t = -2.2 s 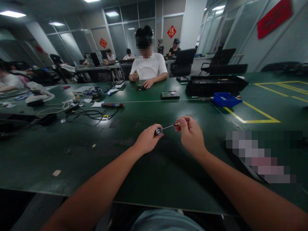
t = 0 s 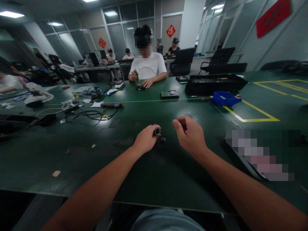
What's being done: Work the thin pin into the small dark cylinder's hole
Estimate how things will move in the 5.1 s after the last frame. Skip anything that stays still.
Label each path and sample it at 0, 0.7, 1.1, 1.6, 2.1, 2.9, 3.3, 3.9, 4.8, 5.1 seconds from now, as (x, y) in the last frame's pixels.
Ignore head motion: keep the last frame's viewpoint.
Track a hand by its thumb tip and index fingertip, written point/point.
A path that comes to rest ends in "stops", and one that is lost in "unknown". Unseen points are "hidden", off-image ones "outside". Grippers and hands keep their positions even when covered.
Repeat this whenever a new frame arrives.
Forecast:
thin red-handled screwdriver: (182, 124) (171, 133) (167, 136) (171, 134) (171, 130) (171, 129) (177, 126) (172, 124) (168, 129) (169, 129)
small round black connector insert: (163, 140) (163, 140) (169, 140) (162, 132) (161, 134) (162, 134) (157, 129) stops
left hand: (159, 134)/(161, 130) (158, 134)/(159, 129) (158, 134)/(159, 130) (159, 135)/(162, 131) (164, 137)/(168, 132) (163, 137)/(167, 133) (161, 133)/(161, 128) stops
right hand: (174, 120)/(176, 124) (162, 144)/(163, 142) (167, 143)/(163, 140) (165, 135)/(161, 134) (165, 132)/(164, 129) (165, 132)/(166, 129) (170, 125)/(168, 126) (176, 120)/(174, 119) (169, 127)/(169, 129) (171, 126)/(169, 124)

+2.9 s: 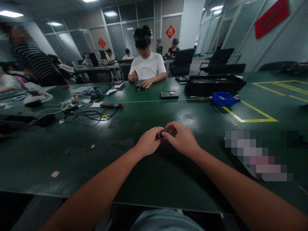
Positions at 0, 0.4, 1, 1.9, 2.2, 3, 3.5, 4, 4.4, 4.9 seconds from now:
thin red-handled screwdriver: (170, 130) (176, 126) (172, 124) (168, 130) (169, 129) (173, 126) (168, 129) (170, 126) (176, 123) (171, 128)
small round black connector insert: (161, 134) (156, 129) (157, 129) (158, 131) (157, 130) (158, 131) stops
left hand: (163, 138)/(167, 133) (160, 134)/(160, 128) (161, 133)/(161, 128) (161, 134)/(161, 129) (160, 134)/(161, 129) (162, 135)/(163, 130) stops
right hand: (165, 133)/(166, 129) (169, 125)/(168, 126) (175, 121)/(173, 119) (169, 128)/(168, 129) (170, 127)/(168, 124) (177, 119)/(175, 122) (170, 128)/(170, 127) (175, 121)/(173, 122) (182, 117)/(179, 120) (173, 125)/(172, 124)

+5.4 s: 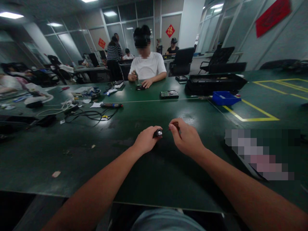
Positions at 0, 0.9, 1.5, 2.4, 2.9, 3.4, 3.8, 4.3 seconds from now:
thin red-handled screwdriver: (175, 125) (179, 125) (175, 129) (170, 134) (170, 134) (171, 131) (172, 128) (173, 125)
small round black connector insert: (160, 133) (163, 140) (163, 140) (160, 134) (161, 132) (161, 134) (159, 130) (157, 129)
left hand: (161, 137)/(163, 130) (158, 136)/(162, 129) (155, 133)/(158, 125) (157, 135)/(162, 128) (161, 135)/(165, 130) (162, 136)/(167, 130) (161, 134)/(163, 128) (160, 133)/(161, 127)
right hand: (171, 126)/(170, 126) (173, 123)/(173, 125) (165, 137)/(165, 135) (164, 134)/(161, 135) (165, 133)/(163, 134) (164, 133)/(166, 132) (171, 126)/(167, 123) (178, 122)/(174, 120)

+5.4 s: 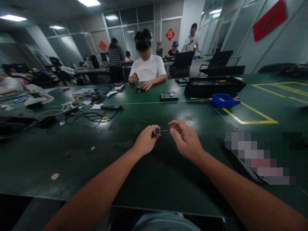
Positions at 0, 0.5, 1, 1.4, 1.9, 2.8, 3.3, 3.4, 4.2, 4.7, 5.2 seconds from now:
thin red-handled screwdriver: (169, 130) (176, 127) (175, 126) (171, 129) (170, 130) (173, 127) (170, 130) (171, 129) (173, 127) (170, 131) (177, 125)
right hand: (172, 129)/(168, 126) (181, 118)/(177, 123) (179, 121)/(176, 122) (172, 123)/(175, 129) (173, 126)/(170, 126) (177, 121)/(175, 123) (173, 128)/(171, 129) (174, 126)/(171, 126) (177, 120)/(175, 123) (173, 128)/(170, 130) (182, 117)/(179, 122)

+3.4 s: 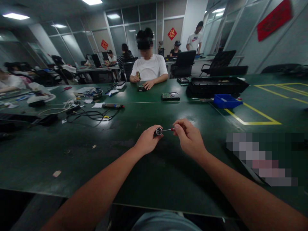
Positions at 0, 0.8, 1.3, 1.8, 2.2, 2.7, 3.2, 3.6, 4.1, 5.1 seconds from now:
thin red-handled screwdriver: (173, 129) (175, 126) (171, 131) (178, 125) (179, 128) (176, 130) (175, 132) (173, 133) (173, 133) (173, 129)
small round black connector insert: (159, 132) (159, 131) (159, 132) (159, 131) (165, 146) (166, 145) (170, 141) (164, 132) (163, 135) (160, 132)
left hand: (161, 135)/(163, 129) (163, 136)/(164, 130) (162, 136)/(163, 130) (161, 135)/(163, 129) (160, 134)/(161, 129) (160, 135)/(161, 129) (160, 135)/(161, 130) (163, 136)/(165, 132) (165, 138)/(169, 133) (164, 135)/(165, 130)
right hand: (175, 125)/(173, 126) (179, 120)/(176, 122) (174, 128)/(171, 130) (184, 117)/(180, 122) (184, 119)/(180, 122) (162, 148)/(163, 145) (168, 143)/(164, 142) (166, 134)/(163, 132) (165, 134)/(163, 130) (166, 129)/(164, 130)

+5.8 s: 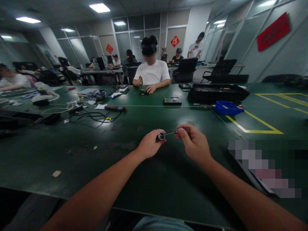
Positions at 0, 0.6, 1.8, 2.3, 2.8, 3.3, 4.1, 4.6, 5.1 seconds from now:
thin red-handled screwdriver: (176, 132) (174, 136) (182, 130) (177, 131) (174, 135) (176, 132) (179, 132) (178, 131) (173, 136)
right hand: (179, 129)/(176, 128) (175, 137)/(173, 135) (188, 124)/(184, 126) (182, 128)/(180, 129) (175, 133)/(178, 135) (181, 128)/(178, 129) (183, 127)/(180, 128) (182, 127)/(180, 129) (174, 133)/(180, 138)

